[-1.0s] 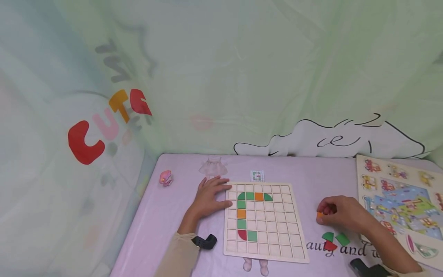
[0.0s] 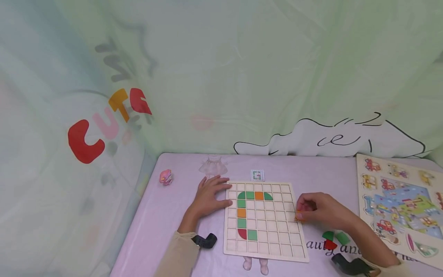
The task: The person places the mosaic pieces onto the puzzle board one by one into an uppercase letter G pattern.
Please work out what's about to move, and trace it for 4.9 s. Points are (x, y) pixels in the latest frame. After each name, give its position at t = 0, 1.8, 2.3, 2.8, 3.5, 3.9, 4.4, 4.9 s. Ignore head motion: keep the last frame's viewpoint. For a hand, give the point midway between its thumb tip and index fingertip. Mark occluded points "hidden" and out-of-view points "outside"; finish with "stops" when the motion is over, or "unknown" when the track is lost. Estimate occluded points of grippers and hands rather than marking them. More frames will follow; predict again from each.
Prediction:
orange square mosaic tile: (298, 215) (262, 236) stops
right hand: (306, 214) (271, 232) (272, 233) (276, 231) (320, 224) (332, 234) stops

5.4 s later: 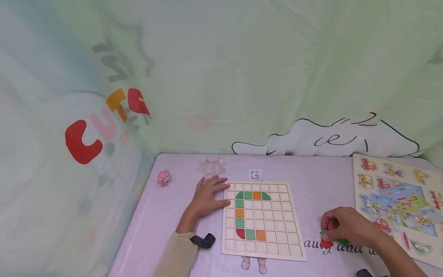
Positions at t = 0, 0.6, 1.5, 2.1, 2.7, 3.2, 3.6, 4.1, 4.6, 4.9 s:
green quarter-circle mosaic tile: (324, 233) (316, 226) (277, 231) (270, 236) stops
right hand: (330, 232) (324, 227) (287, 230) (279, 234) (281, 233) (284, 233) (283, 232) (312, 224) (341, 228) (347, 233)

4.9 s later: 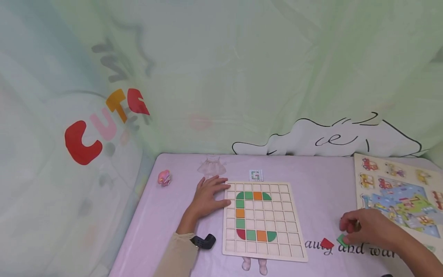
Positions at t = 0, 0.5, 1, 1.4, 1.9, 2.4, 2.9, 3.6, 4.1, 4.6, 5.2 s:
green square mosaic tile: (343, 240) (342, 240) (336, 240) (315, 223) (309, 221) (306, 221) (277, 220) (269, 224) stops
right hand: (348, 234) (350, 236) (342, 235) (325, 221) (320, 220) (316, 220) (289, 217) (280, 222) stops

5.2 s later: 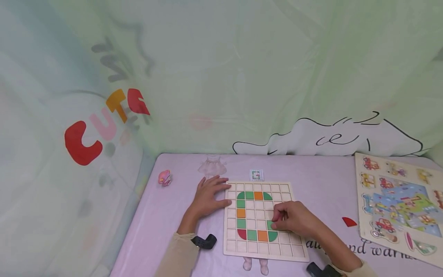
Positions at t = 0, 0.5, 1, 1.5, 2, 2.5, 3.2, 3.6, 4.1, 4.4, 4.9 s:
red quarter-circle mosaic tile: (327, 244) (327, 244) (327, 244) (324, 242) (320, 234) (320, 234) (319, 232) (295, 212) (275, 212) (270, 214) (270, 214)
right hand: (283, 224) (296, 221) (327, 233) (332, 239) (331, 234) (329, 235) (326, 233) (302, 216) (283, 212) (279, 213) (278, 213)

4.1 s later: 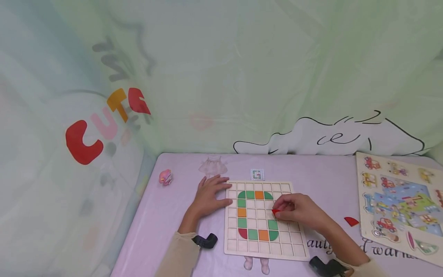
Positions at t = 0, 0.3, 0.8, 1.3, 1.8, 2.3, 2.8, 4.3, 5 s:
red quarter-circle mosaic tile: (352, 222) (352, 222) (352, 222) (352, 222) (352, 222) (352, 222) hidden (346, 220) (308, 208)
right hand: (284, 211) (280, 212) (279, 212) (278, 214) (280, 215) (280, 215) (320, 208) (355, 221) (309, 212)

